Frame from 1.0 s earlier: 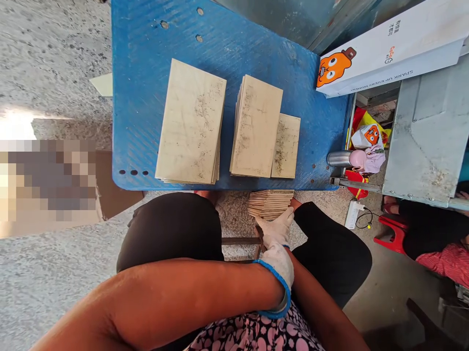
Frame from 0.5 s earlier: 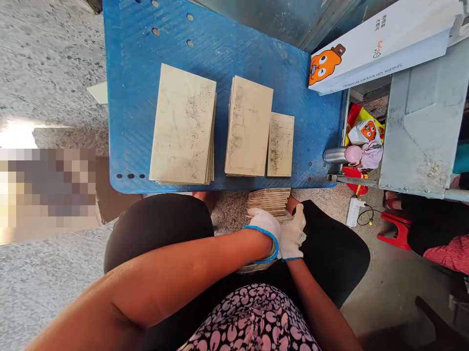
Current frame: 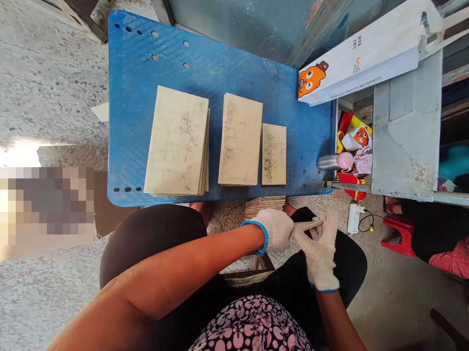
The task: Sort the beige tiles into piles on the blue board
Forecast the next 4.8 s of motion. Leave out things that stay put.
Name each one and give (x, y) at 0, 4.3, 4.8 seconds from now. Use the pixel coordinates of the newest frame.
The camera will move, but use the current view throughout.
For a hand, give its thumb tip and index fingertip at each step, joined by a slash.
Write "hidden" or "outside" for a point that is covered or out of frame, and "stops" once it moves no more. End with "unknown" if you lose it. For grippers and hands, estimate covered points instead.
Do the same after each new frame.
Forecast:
left hand: (284, 239)/(282, 233) (276, 215)/(274, 206) (271, 225)/(272, 212)
right hand: (296, 231)/(331, 213) (258, 223)/(274, 211) unknown

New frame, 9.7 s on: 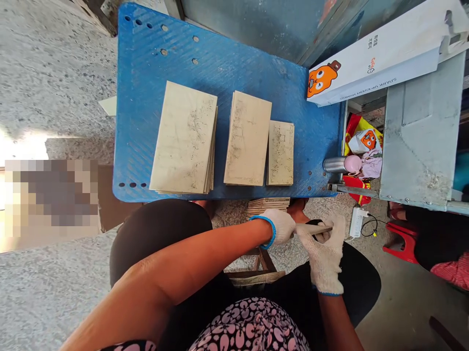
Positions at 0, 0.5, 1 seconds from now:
small beige tile: hidden (309, 192) (303, 151)

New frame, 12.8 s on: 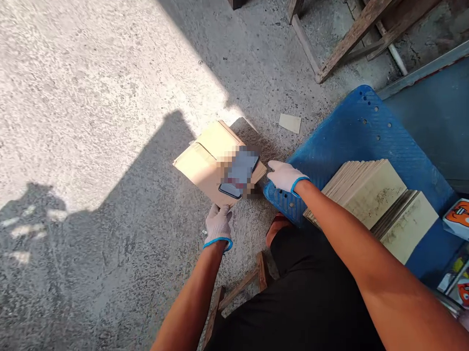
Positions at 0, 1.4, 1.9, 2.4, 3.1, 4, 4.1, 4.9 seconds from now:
brown cardboard box: (216, 164) (215, 183) (220, 197) (224, 201) (230, 198) stops
black smartphone: (239, 173) (236, 200) (242, 211) (245, 214) (253, 210) stops
left hand: (228, 206)/(225, 198) (223, 227)/(218, 222) (230, 242)/(227, 235) (234, 245)/(230, 245) (282, 257)/(271, 236) (405, 297)/(393, 282) (406, 297)/(394, 281) (425, 307)/(412, 291)
right hand: (270, 176)/(267, 171) (264, 206)/(258, 199) (273, 214)/(261, 198) (275, 207)/(267, 208) (457, 313)/(443, 293) (360, 305)/(368, 294) (354, 301)/(372, 299) (332, 277)/(356, 294)

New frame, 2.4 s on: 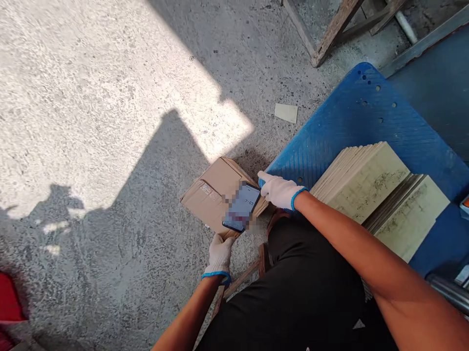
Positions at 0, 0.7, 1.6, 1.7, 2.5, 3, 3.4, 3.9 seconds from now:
small beige tile: hidden hidden hidden hidden hidden hidden (415, 344) (436, 288)
left hand: (233, 238)/(229, 237) (271, 247)/(262, 227) (407, 289)/(396, 272) (409, 288)/(397, 272) (431, 299)/(417, 282) (412, 304)/(403, 293) (380, 334)/(370, 318) (436, 295)/(424, 294)
right hand: (269, 199)/(262, 200) (460, 304)/(446, 284) (363, 296)/(373, 285) (356, 292)/(377, 290) (333, 268)/(360, 285) unknown

